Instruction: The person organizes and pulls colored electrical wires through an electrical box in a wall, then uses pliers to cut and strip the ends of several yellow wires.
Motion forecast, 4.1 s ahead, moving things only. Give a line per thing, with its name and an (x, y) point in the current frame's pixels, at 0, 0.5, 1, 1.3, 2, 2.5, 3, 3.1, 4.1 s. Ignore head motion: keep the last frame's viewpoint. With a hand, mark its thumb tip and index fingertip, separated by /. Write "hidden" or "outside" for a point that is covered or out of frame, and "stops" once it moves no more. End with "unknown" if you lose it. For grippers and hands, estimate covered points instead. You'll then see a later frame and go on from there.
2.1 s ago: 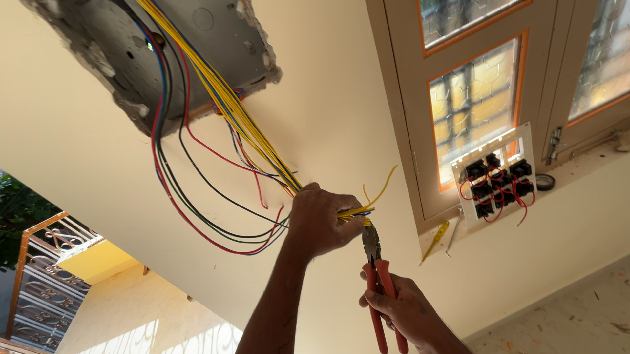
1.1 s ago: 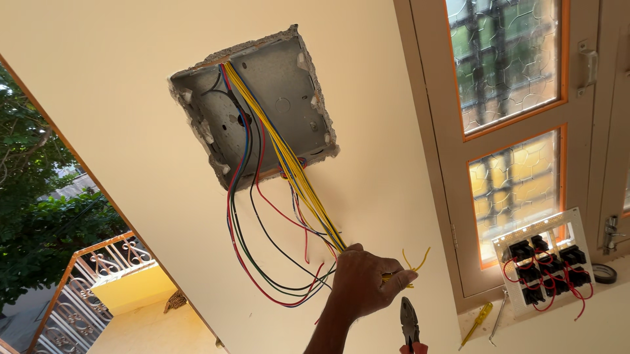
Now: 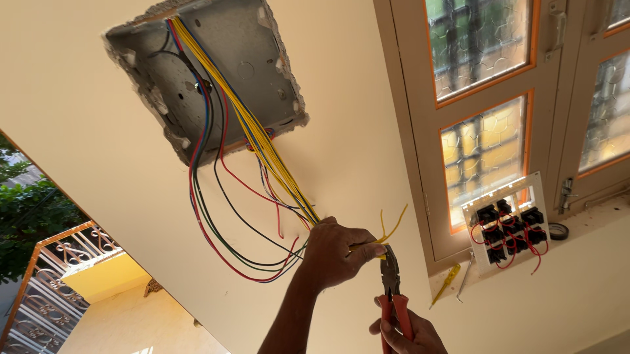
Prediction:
left hand: (383, 249)/(371, 254) (382, 250)/(375, 254) (382, 264)/(367, 270) (382, 265)/(372, 268) (381, 266)/(371, 269) (379, 269)/(371, 271) (386, 269)/(379, 271) (386, 269)/(378, 273) (374, 258)/(365, 268)
right hand: (378, 316)/(375, 296) (391, 313)/(381, 288) (389, 316)/(377, 293) (390, 314)/(378, 294) (389, 311)/(374, 304) (389, 312)/(377, 314) (385, 309)/(387, 328) (380, 312)/(391, 335) (382, 306)/(369, 309)

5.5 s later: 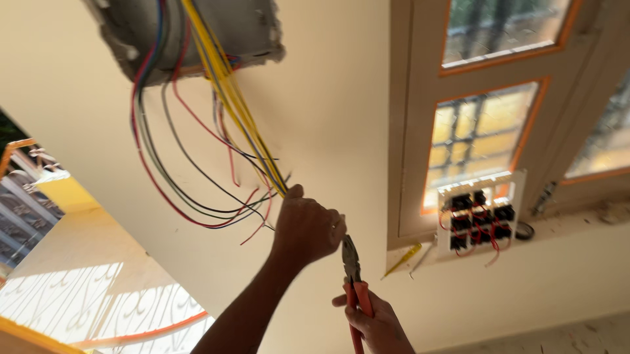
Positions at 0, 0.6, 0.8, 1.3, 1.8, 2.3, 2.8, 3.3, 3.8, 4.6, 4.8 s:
red-handled pliers: (355, 287) (378, 176) (325, 111) (292, 113) (315, 143) (283, 121) (308, 88) (289, 48) outside outside outside
bundle of mostly yellow wires: (236, 108) (245, 98) (261, 91) (254, 82) (245, 102) outside (256, 49) (252, 37) outside outside outside
left hand: (340, 218)/(324, 234) (369, 233)/(340, 254) (411, 230)/(367, 252) (345, 209)/(345, 201) (217, 54)/(224, 38) outside (230, 39)/(218, 33) outside outside outside outside
right hand: (345, 302)/(343, 280) (348, 179)/(350, 178) (296, 103)/(292, 113) (268, 122)/(273, 134) (274, 150)/(276, 161) (266, 83)/(259, 98) (248, 94)/(251, 88) (231, 28)/(259, 51) outside outside outside

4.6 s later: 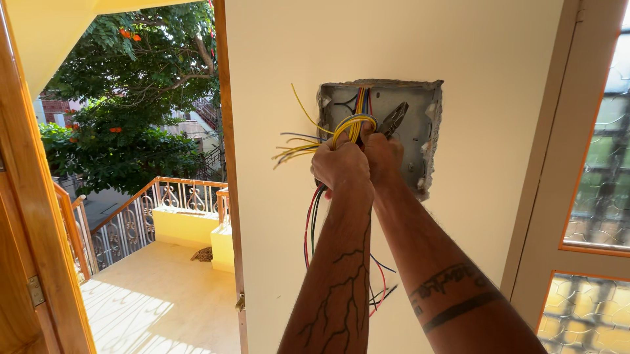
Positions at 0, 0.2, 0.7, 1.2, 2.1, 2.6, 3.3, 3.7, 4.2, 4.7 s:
red-handled pliers: (379, 140) (376, 144) (374, 156) (382, 165) (384, 143) (381, 145) (375, 155) (379, 153) (366, 151) (369, 152)
bundle of mostly yellow wires: (345, 126) (345, 129) (357, 110) (357, 103) (344, 112) (344, 113) (350, 106) (355, 106) (349, 102) (352, 99)
left hand: (344, 125)/(348, 132) (339, 131)/(348, 139) (348, 113)/(354, 109) (353, 112)/(360, 115) (357, 130)/(363, 141) (355, 129)/(362, 133) (348, 109)/(353, 124) (350, 108)/(356, 114) (346, 109)/(356, 126) (346, 111)/(336, 128)
right hand: (364, 117)/(357, 123) (365, 122)/(359, 126) (367, 122)/(355, 134) (361, 142)/(361, 130) (363, 138)/(372, 130) (361, 141)/(368, 134) (354, 129)/(354, 127) (351, 126)/(350, 130) (341, 116)/(342, 122) (341, 114)/(341, 117)

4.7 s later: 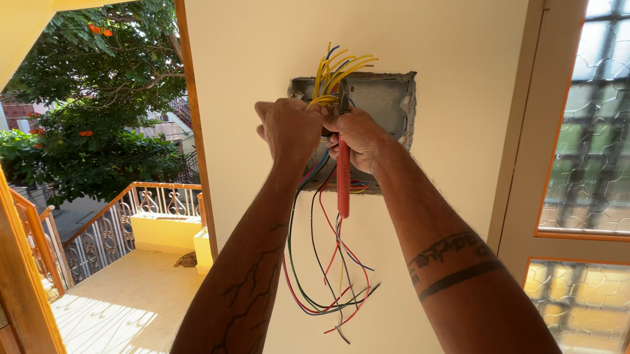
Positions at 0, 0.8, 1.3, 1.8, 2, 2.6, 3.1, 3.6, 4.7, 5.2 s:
red-handled pliers: (344, 148) (351, 145) (363, 190) (376, 207) (393, 235) (403, 245) (393, 235) (382, 229) (388, 237) (390, 237)
bundle of mostly yellow wires: (324, 93) (352, 95) (356, 131) (358, 156) (369, 166) (374, 178) (367, 162) (365, 162) (362, 170) (364, 170)
bunch of blue, green and red wires: (290, 231) (290, 231) (290, 231) (290, 231) (290, 231) (290, 231) (313, 222) (320, 224) (273, 231) (293, 234)
left hand: (319, 106)/(309, 124) (338, 83)/(332, 94) (343, 103)/(334, 125) (354, 112)/(352, 136) (364, 108)/(368, 126) (379, 114)/(361, 130) (335, 145)/(324, 140) (343, 150)/(334, 146) (294, 157)/(293, 155) (334, 164)/(317, 158)
right hand: (313, 110)/(314, 112) (347, 86)/(340, 92) (397, 135)/(374, 158) (396, 152)/(376, 165) (410, 174)/(396, 200) (427, 189)/(415, 226) (365, 205)/(375, 227) (357, 213)/(374, 225) (370, 251)/(371, 222) (382, 249)/(377, 228)

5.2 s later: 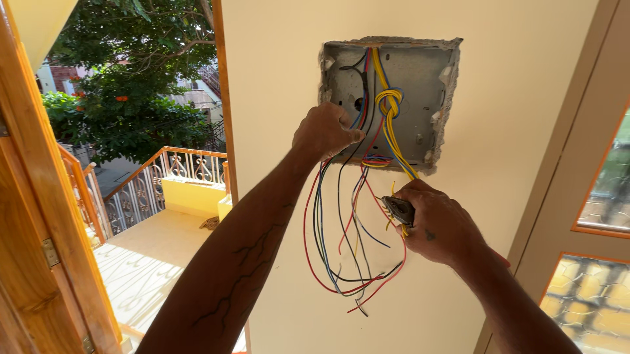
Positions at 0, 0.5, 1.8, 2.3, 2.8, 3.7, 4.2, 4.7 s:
red-handled pliers: (413, 216) (407, 219) (408, 216) (502, 247) (400, 294) (422, 293) (362, 291) (393, 293)
bunch of blue, green and red wires: (317, 202) (326, 188) (336, 203) (301, 203) (369, 201) (393, 195) (368, 190) (367, 193)
red and black wire pair: (349, 187) (349, 187) (330, 196) (313, 202) (327, 216) (288, 152) (326, 181) (321, 193)
left hand: (362, 138)/(346, 130) (360, 127)/(355, 138) (346, 141)/(350, 147) (271, 275)/(292, 283) (352, 347)/outside (274, 165)/(273, 163) (351, 152)/(366, 129) (362, 166)/(366, 155)
right hand: (403, 227)/(401, 206) (404, 225)/(395, 211) (410, 222)/(399, 211) (505, 269)/(483, 191) (368, 256)/(361, 257) (399, 266)/(401, 272) (356, 277)/(366, 257) (371, 265)/(375, 270)

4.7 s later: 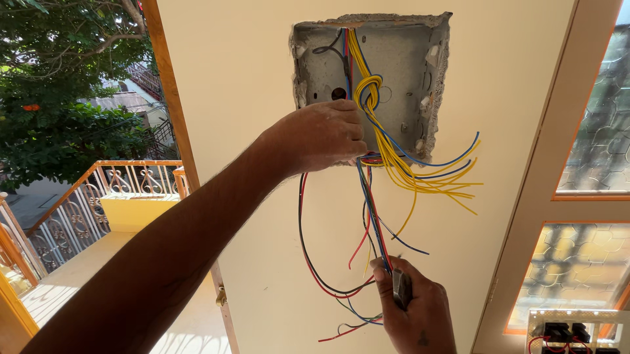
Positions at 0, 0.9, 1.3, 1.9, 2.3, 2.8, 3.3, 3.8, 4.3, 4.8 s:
red-handled pliers: (402, 293) outside (485, 336) (422, 331) (425, 308) (420, 310) (425, 299) (415, 294) (405, 298) (410, 301)
bunch of blue, green and red wires: (368, 195) (391, 183) (382, 182) (372, 182) (373, 181) (360, 196) (371, 202) (361, 204) (361, 208) (362, 210)
left hand: (350, 163)/(354, 151) (418, 200)/(400, 192) (436, 221)/(412, 212) (436, 241)/(410, 237) (438, 247)/(408, 242) (431, 264)/(406, 261) (427, 253)/(414, 256) (417, 249)/(403, 246) (417, 259)/(404, 258) (419, 263)/(406, 260)
right hand: (375, 268)/(378, 271) outside (453, 348)/(428, 335) outside/(402, 337) (398, 343)/(404, 305) (395, 331)/(394, 307) (413, 325)/(409, 298) (409, 318)/(400, 299) (395, 323)/(385, 312) (400, 319)/(394, 305)

